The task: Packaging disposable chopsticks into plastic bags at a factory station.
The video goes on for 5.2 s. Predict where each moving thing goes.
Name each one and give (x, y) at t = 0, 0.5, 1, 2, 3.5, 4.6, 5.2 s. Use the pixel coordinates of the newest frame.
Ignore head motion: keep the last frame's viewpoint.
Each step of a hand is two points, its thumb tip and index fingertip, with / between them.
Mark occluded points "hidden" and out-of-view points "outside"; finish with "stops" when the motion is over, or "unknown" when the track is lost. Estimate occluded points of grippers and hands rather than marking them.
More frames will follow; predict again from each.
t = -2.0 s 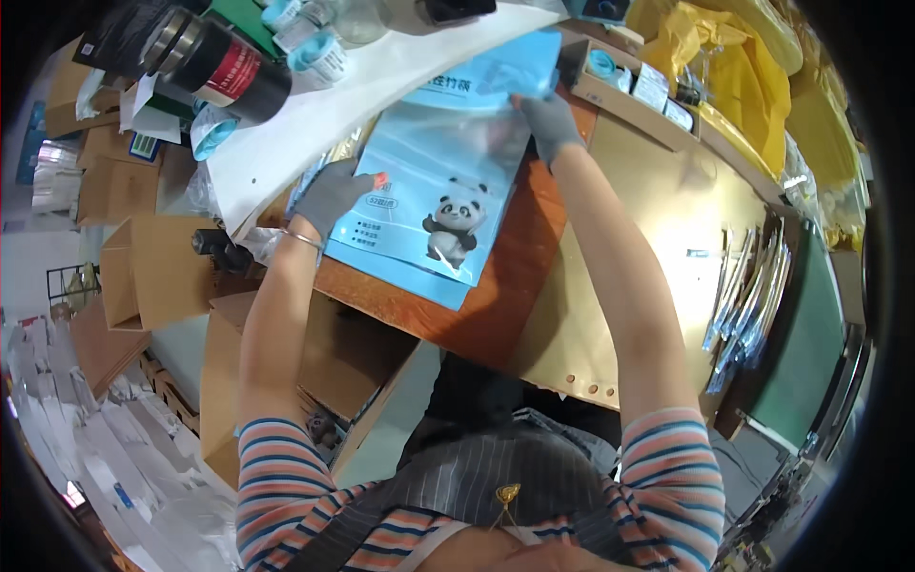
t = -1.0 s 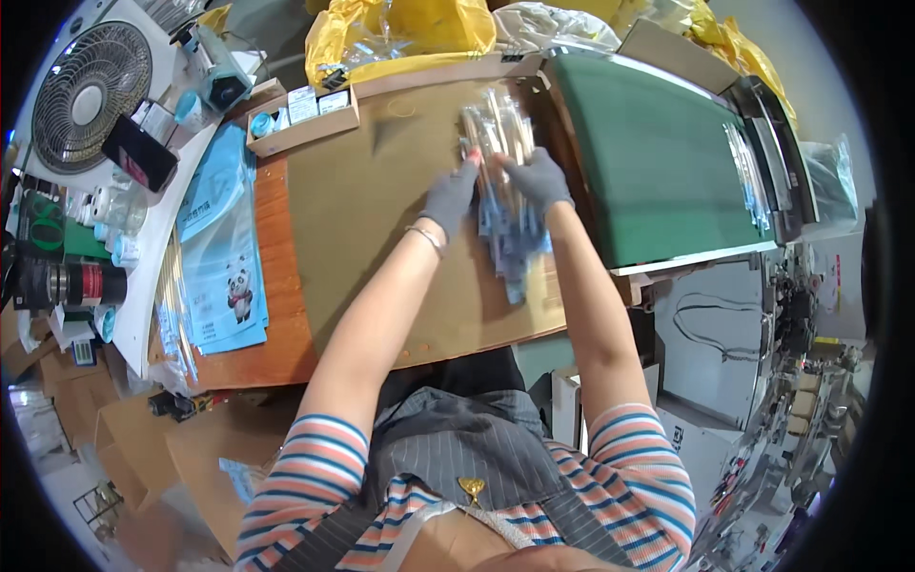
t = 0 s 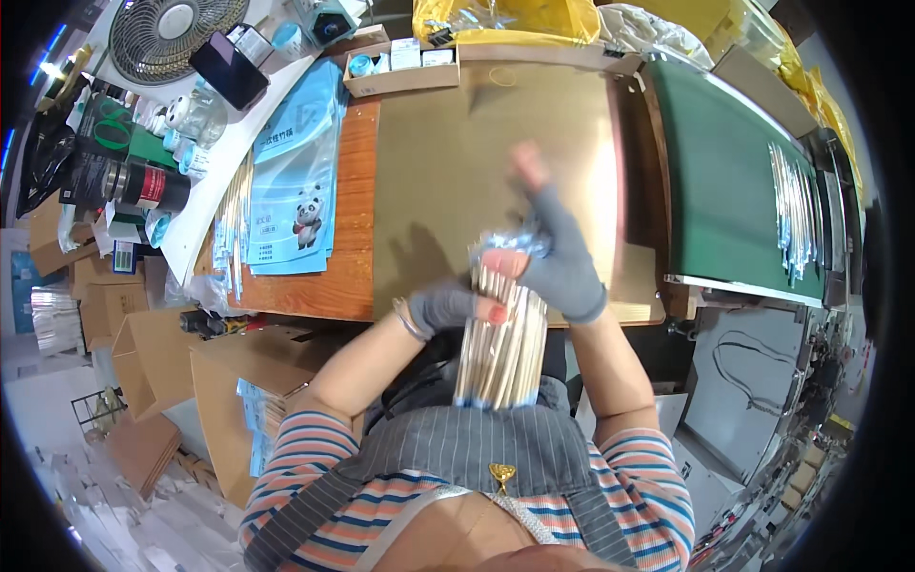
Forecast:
bundle of wrapped chopsticks: (503, 326) (528, 311) (543, 319) (545, 328) (446, 395) (441, 321) (270, 421)
blue panda plastic bag: hidden hidden hidden hidden (398, 230) (468, 275) (310, 400)
rubber band: (503, 76) (503, 76) (554, 175) hidden hidden hidden hidden
left hand: (505, 311)/(527, 283) (501, 95)/(497, 93) (528, 172)/(523, 163) outside (412, 262)/(398, 263) (389, 229)/(369, 231) (303, 352)/(323, 327)
right hand: (493, 255)/(505, 191) (537, 260)/(528, 259) (560, 268)/(551, 267) (561, 275)/(552, 274) (441, 305)/(423, 269) (570, 240)/(564, 226) (353, 502)/(313, 505)

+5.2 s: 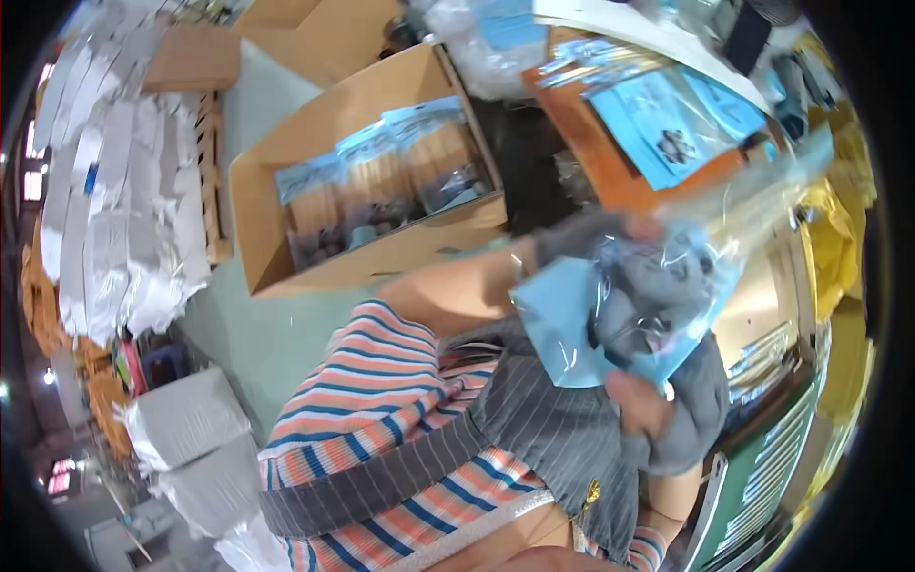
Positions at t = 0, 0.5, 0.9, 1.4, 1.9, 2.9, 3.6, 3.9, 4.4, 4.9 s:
bundle of wrapped chopsticks: (686, 250) (311, 210) hidden hidden hidden hidden hidden hidden hidden hidden
blue panda plastic bag: (665, 265) (311, 210) hidden hidden hidden hidden hidden hidden hidden hidden
bundle of wrapped chopsticks: (759, 365) (759, 365) (759, 365) (747, 340) (745, 332) (742, 314) (742, 314) (739, 317) (748, 326) (730, 307)
left hand: (632, 210)/(663, 223) (315, 215)/(308, 203) (377, 101)/(383, 93) (712, 257)/(718, 239) unknown
right hand: (622, 387)/(625, 360) (676, 308)/(679, 278) (715, 292)/(745, 296) (753, 341)/(753, 352) (684, 384)/(701, 390) (681, 381)/(697, 387) (711, 417)/(730, 425) (757, 487)/(748, 509) (771, 379)/(787, 394) (759, 296)/(750, 293)

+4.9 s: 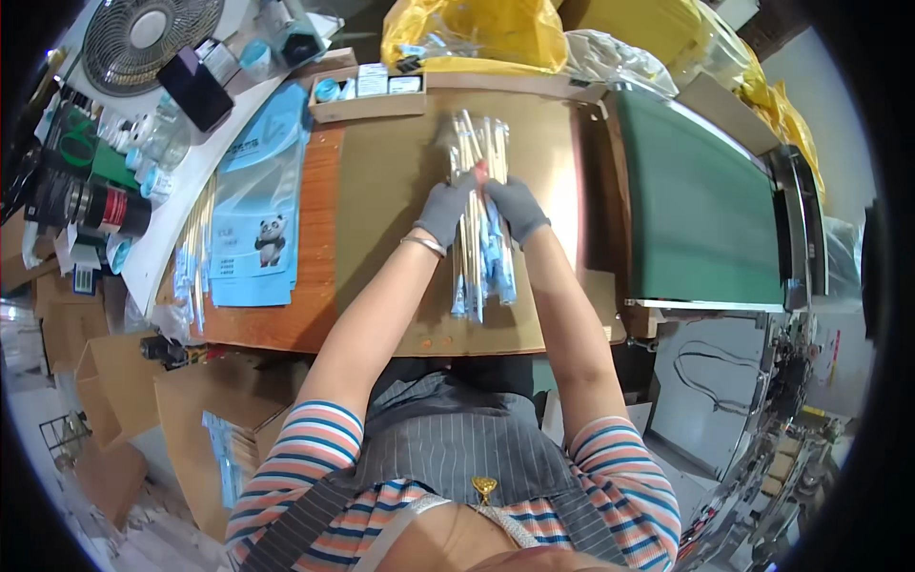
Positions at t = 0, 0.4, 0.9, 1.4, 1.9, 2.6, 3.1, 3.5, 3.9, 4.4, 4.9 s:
bundle of wrapped chopsticks: (479, 214) (461, 214) (444, 404) (434, 403) (423, 399) (443, 390) (438, 388) (450, 382) (456, 342) (332, 413) (235, 471)
blue panda plastic bag: hidden hidden hidden (269, 213) (309, 229) (398, 261) (423, 308) (451, 378) (466, 358) (320, 446) (234, 470)
left hand: (481, 170)/(480, 183) (461, 275)/(431, 168) (433, 362)/(449, 350) (240, 262)/(238, 254) (319, 265)/(316, 267) (424, 292)/(409, 294) (427, 414)/(416, 392) (421, 366)/(394, 360) (375, 337)/(360, 336) (284, 428)/(313, 391) (226, 431)/(239, 415)
right hand: (477, 177)/(477, 177) (459, 273)/(475, 162) (412, 351)/(399, 337) (424, 338)/(423, 342) (394, 341)/(372, 294) (437, 326)/(417, 295) (465, 368)/(439, 360) (498, 342)/(498, 324) (564, 320)/(533, 302) (401, 525)/(368, 512) (391, 386)/(376, 351)

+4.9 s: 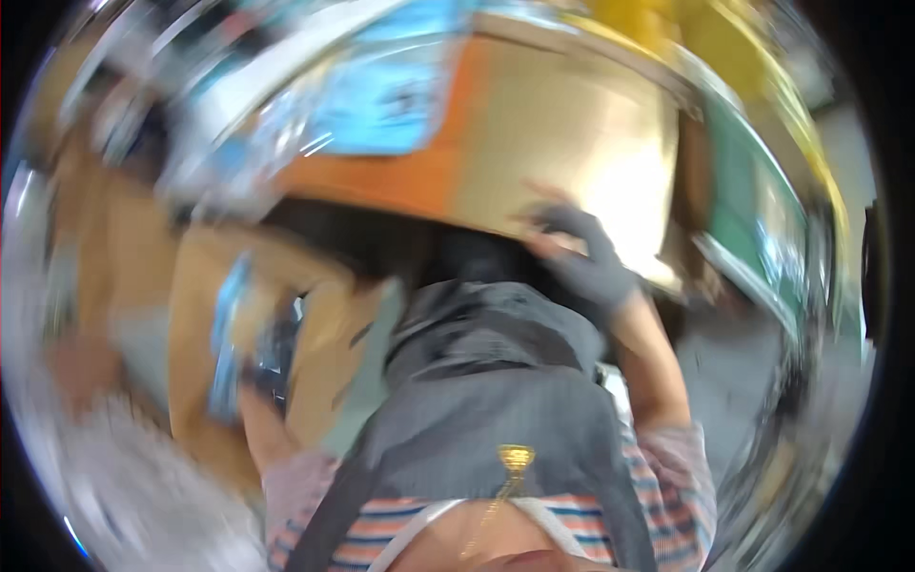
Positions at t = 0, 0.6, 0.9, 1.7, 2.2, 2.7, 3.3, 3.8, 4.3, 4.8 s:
pair of chopsticks: hidden hidden hidden hidden hidden hidden hidden hidden (804, 283) (774, 269)
left hand: (263, 299)/(284, 287) (380, 169)/(371, 151) (543, 159)/(533, 132) (540, 154)/(533, 132) unknown
right hand: (539, 241)/(532, 204) (546, 224)/(570, 199) (541, 223)/(566, 196) (536, 223)/(564, 197) (537, 224)/(565, 198) (537, 223)/(564, 197) (534, 222)/(562, 195) (536, 225)/(564, 198) (781, 284)/(786, 285) (765, 304)/(763, 306)

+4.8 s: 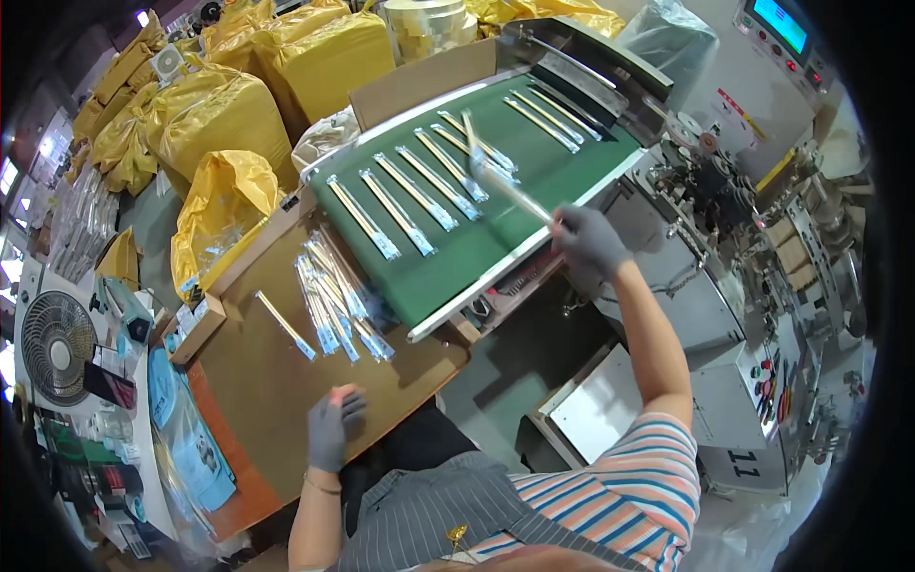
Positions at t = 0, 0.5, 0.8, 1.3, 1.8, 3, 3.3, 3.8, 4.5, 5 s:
pair of chopsticks: (518, 196) (416, 425) (311, 468) (240, 479) (250, 473) (298, 458) (417, 252) (678, 166) hidden hidden
pair of chopsticks: (472, 143) (449, 425) (358, 447) (351, 299) (346, 495) (331, 336) (496, 233) (682, 169) hidden hidden
clear and blue chopstick wrapper: hidden hidden hidden (282, 433) (333, 481) (343, 488) (330, 466) (228, 413) (209, 281) (227, 220)
left hand: (332, 389)/(355, 389) (430, 455)/(443, 456) (348, 477)/(370, 482) (287, 483)/(306, 495) (295, 483)/(321, 498) (313, 486)/(327, 503) (316, 479)/(329, 499) (238, 443)/(251, 458) (220, 309)/(235, 330) (203, 230)/(216, 233)
right hand: (554, 230)/(558, 229) (503, 395)/(502, 375) (355, 418)/(363, 421) (352, 281)/(339, 288) (304, 447)/(309, 459) (304, 372)/(306, 367) (473, 195)/(464, 196) (684, 195)/(684, 195) (711, 300)/(728, 293) (477, 406)/(474, 378)

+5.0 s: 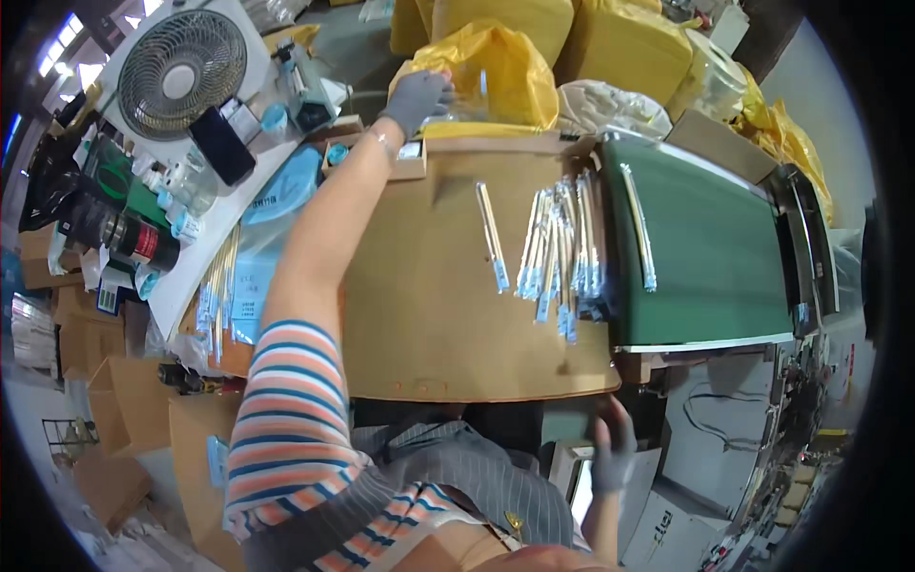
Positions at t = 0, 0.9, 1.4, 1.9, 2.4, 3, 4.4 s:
bundle of wrapped chopsticks: (563, 255) (590, 238) (566, 239) (479, 259) (460, 275) (432, 441) (431, 437)
blue panda plastic bag: hidden hidden hidden hidden hidden (263, 274) (421, 340)
few wrapped chopstick pairs: hidden (225, 287) (358, 245) hidden hidden hidden hidden
left hand: (447, 78)/(454, 91) (221, 290)/(209, 285) (344, 286)/(356, 300) (482, 242)/(479, 236) (467, 322)/(466, 260) (282, 319)/(276, 304) (416, 441)/(397, 437)
right hand: (599, 426)/(612, 401) (593, 232)/(627, 222) (574, 232)/(591, 228) (484, 239)/(481, 232) (437, 311)/(457, 229) (415, 378)/(420, 384) (423, 426)/(409, 422)

